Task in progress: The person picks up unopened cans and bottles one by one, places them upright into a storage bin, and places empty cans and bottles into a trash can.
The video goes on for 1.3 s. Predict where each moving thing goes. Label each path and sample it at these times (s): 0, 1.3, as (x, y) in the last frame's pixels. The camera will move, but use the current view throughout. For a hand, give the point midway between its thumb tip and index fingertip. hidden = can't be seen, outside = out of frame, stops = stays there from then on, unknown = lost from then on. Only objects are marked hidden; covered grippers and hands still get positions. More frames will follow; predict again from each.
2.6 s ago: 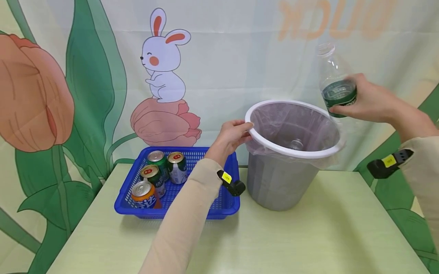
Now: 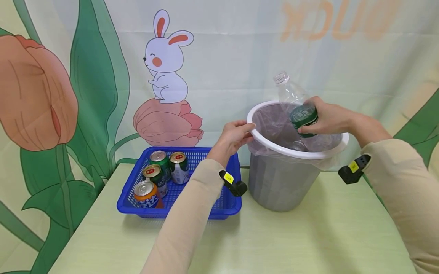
clear plastic bottle with green label: (297, 105) (286, 136)
right hand: (287, 120) (297, 121)

